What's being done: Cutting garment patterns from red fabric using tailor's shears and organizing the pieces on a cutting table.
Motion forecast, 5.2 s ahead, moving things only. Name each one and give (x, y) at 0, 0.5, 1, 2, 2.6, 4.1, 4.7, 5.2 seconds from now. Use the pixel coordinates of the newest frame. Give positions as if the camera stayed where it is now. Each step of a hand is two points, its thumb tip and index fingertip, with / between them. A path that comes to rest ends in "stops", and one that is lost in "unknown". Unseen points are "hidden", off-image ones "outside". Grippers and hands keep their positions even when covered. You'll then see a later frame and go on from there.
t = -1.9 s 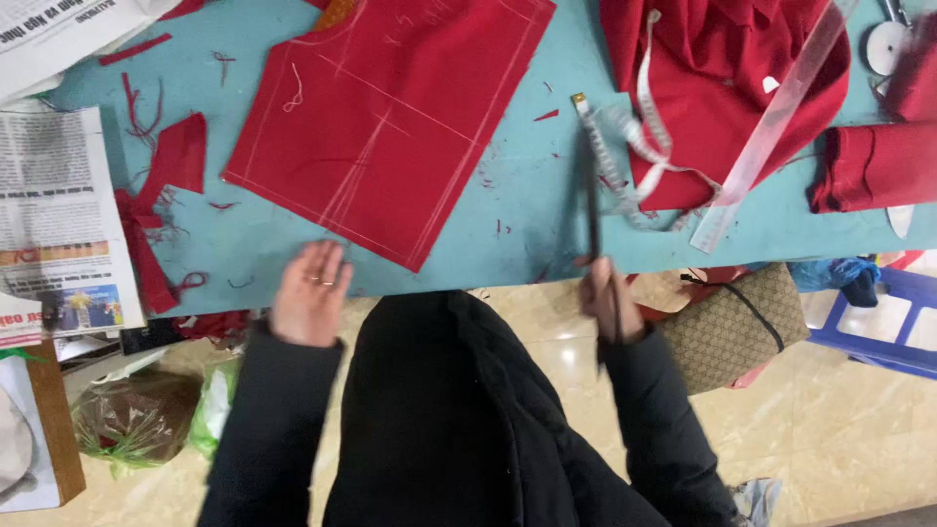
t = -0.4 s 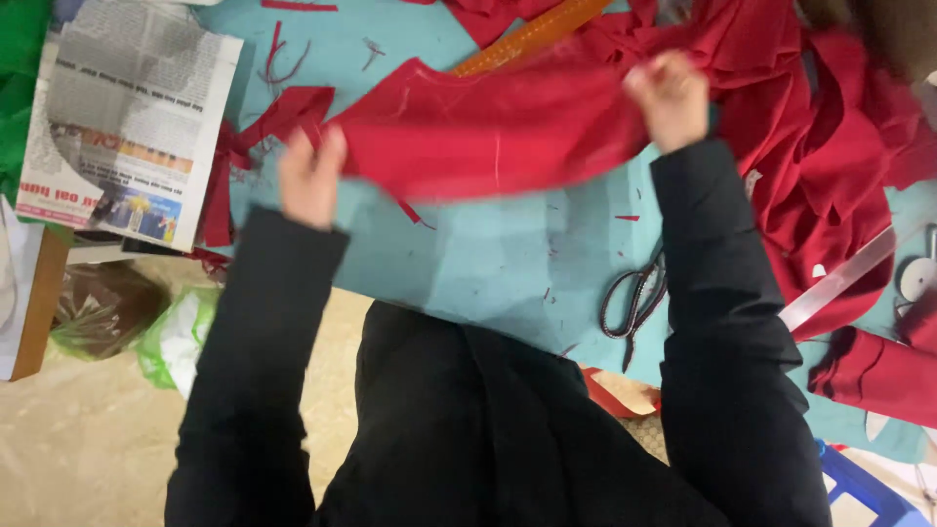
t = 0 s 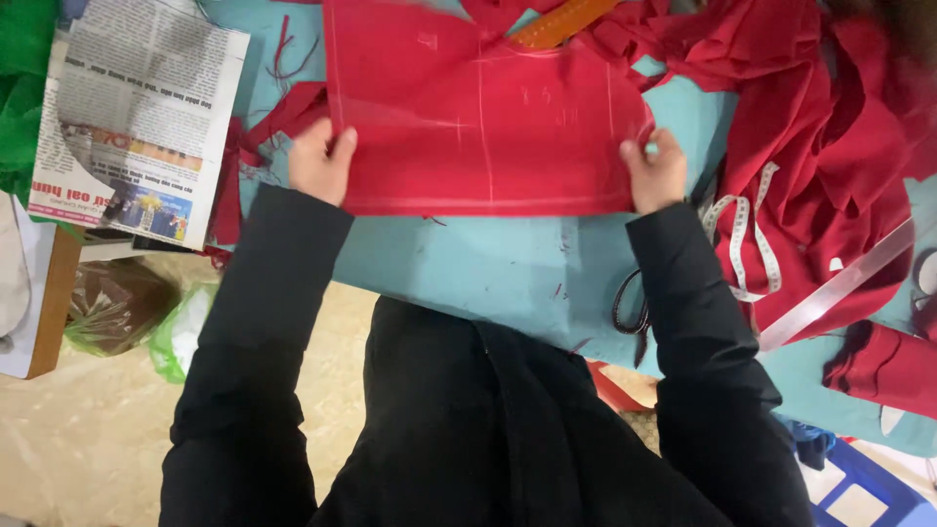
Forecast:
chalk-marked red fabric panel: (483, 124) (478, 146) (475, 144) (475, 144) (475, 144) (475, 144) (475, 144) (534, 169)
tailor's shears: (631, 310) (631, 310) (631, 310) (631, 310) (709, 254) (812, 247) (821, 238) (780, 218)
left hand: (359, 129)/(351, 130) (353, 190)/(321, 151) (511, 284)/(523, 228) (579, 234)/(583, 222) (584, 276)/(598, 254) (624, 265)/(611, 235) (659, 283)/(655, 266) (636, 243)/(637, 237)
right hand: (624, 141)/(641, 140) (632, 207)/(660, 191) (667, 312)/(691, 307) (652, 318)/(683, 305) (645, 323)/(664, 311) (830, 255)/(777, 252) (850, 232)/(777, 221) (789, 221)/(731, 210)

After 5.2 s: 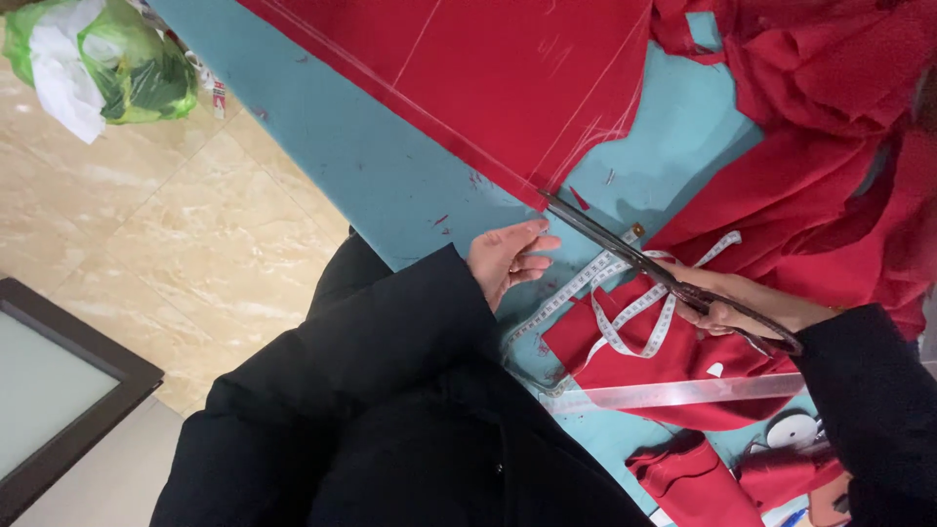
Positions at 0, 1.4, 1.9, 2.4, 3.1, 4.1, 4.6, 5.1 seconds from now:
tailor's shears: (666, 275) (653, 263) (675, 287) (682, 281) (662, 263) (645, 261) stops
left hand: (533, 226)/(544, 224) (533, 223)/(542, 219) (533, 134)/(547, 149) (514, 182)/(530, 186) (536, 208)/(541, 212) (535, 211)/(538, 220) stops
right hand: (688, 301)/(648, 257) (704, 303)/(646, 253) (707, 296)/(679, 295) (691, 272)/(685, 292) (695, 308)/(644, 257) (684, 302)/(635, 253) (676, 298)/(629, 255) (680, 294)/(633, 254)

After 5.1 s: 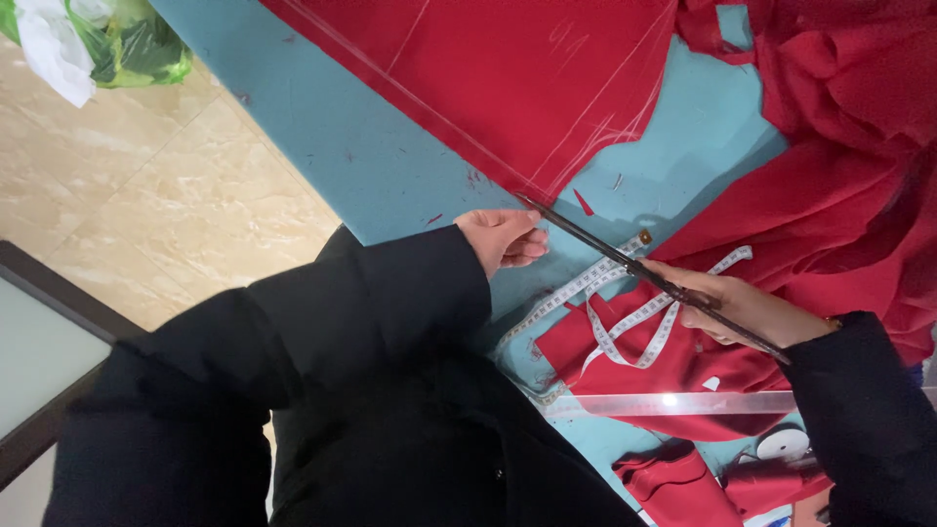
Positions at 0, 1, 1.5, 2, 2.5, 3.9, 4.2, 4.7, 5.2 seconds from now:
tailor's shears: (650, 275) (636, 266) (638, 266) (636, 265) (629, 264) (602, 248) (600, 250) (592, 240) (593, 243)
right hand: (682, 314)/(636, 268) (662, 311)/(616, 262) (667, 306)/(625, 256) (670, 309)/(629, 256) (658, 303)/(625, 256) (630, 286)/(593, 247) (626, 268)/(582, 267) (618, 262)/(648, 283) (619, 278)/(588, 279)

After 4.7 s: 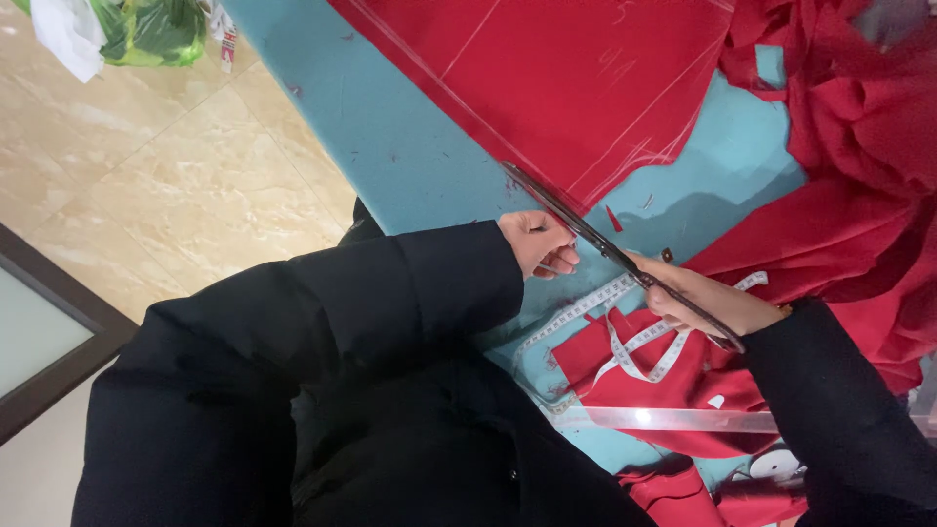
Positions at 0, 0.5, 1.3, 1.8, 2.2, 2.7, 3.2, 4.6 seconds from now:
chalk-marked red fabric panel: (539, 66) (538, 66) (493, 36) (497, 12) outside stops
tailor's shears: (618, 255) (621, 258) (616, 266) (608, 278) (563, 341) (520, 373) (555, 339) (441, 89)
left hand: (573, 234)/(564, 244) (571, 233)/(566, 245) (572, 230)/(567, 245) (560, 240)/(556, 242) (495, 318)/(499, 311) (472, 263)/(515, 246) (505, 168)/(515, 169) (505, 115)/(509, 115)
right hand: (642, 278)/(671, 300) (644, 293)/(613, 292) (632, 297)/(600, 292) (617, 304)/(611, 303) (543, 389)/(560, 333) (485, 430)/(470, 390) (542, 394)/(476, 361) (420, 58)/(440, 56)

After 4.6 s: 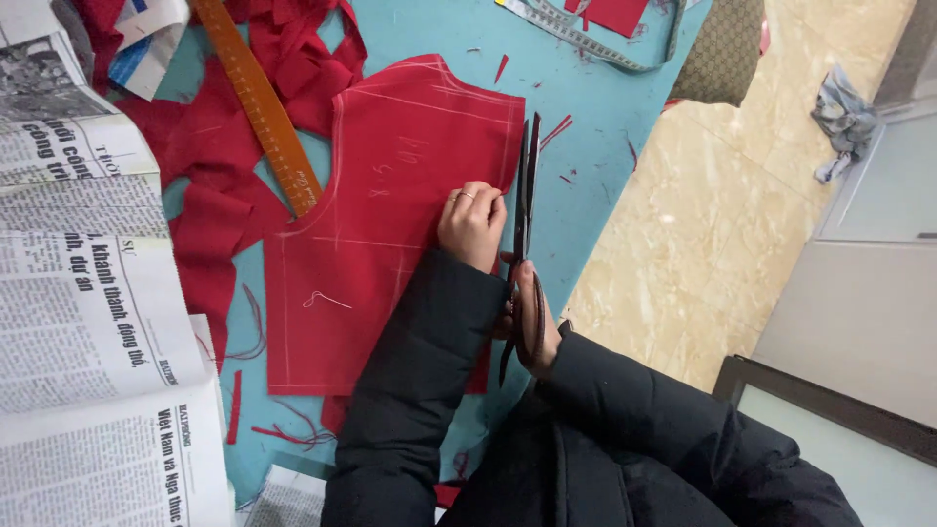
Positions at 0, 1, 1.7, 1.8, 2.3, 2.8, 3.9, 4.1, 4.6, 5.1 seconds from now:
tailor's shears: (523, 246) (512, 236) (512, 232) (510, 229) (514, 226) (512, 225) (695, 218) (613, 158) (515, 39) (536, 57)
left hand: (497, 196)/(497, 194) (497, 192)/(497, 193) (493, 193)/(495, 194) (492, 193)/(495, 195) (495, 192)/(496, 194) (496, 194)/(497, 195) (495, 191)/(473, 166) (521, 168)/(508, 136) (579, 161)/(554, 126) outside
right hand: (522, 268)/(497, 257) (501, 255)/(491, 247) (489, 252)/(484, 238) (492, 248)/(484, 233) (495, 242)/(492, 228) (497, 240)/(493, 229) (683, 261)/(667, 236) (617, 219)/(630, 175) (568, 60)/outside outside

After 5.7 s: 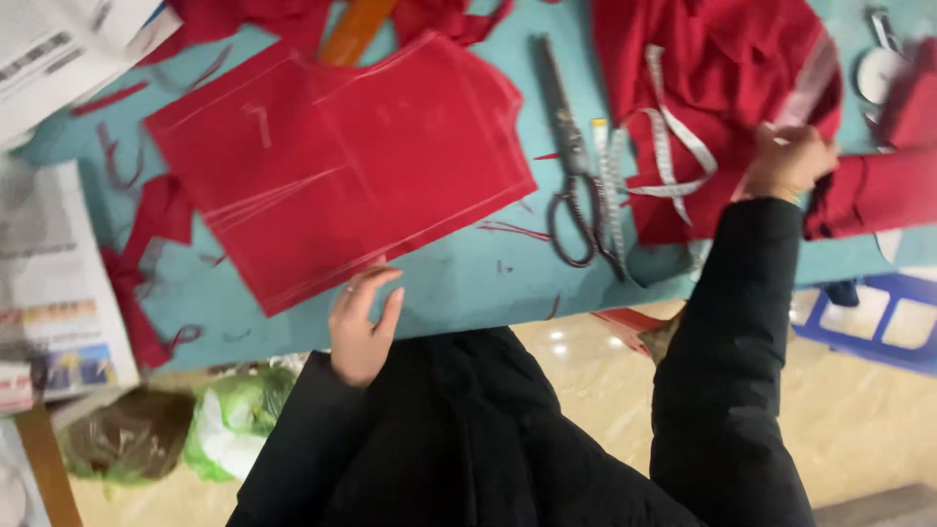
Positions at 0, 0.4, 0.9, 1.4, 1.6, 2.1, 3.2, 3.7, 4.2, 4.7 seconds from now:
clear plastic ruler: (798, 102) (789, 129) (582, 274) (168, 211) (80, 183) (263, 196) (294, 222) (313, 221) (302, 218) (280, 215)
white tailor's chalk: hidden hidden hidden (225, 296) (221, 294) (297, 285) (351, 273) (464, 192) hidden hidden
left hand: (395, 289)/(396, 274) (341, 309)/(318, 284) (411, 288)/(431, 230) (354, 172)/(392, 180) (294, 44)/(330, 68) (341, 205)/(364, 185) (318, 245)/(342, 211) (325, 242)/(347, 212) (319, 245)/(344, 213) (321, 248)/(345, 213)
right hand: (758, 124)/(774, 131) (785, 142)/(793, 156) (606, 304)/(596, 311) (314, 285)/(316, 295) (305, 287)/(308, 293) (349, 283)/(358, 289) (395, 276)/(410, 270) (496, 193)/(497, 193) unknown

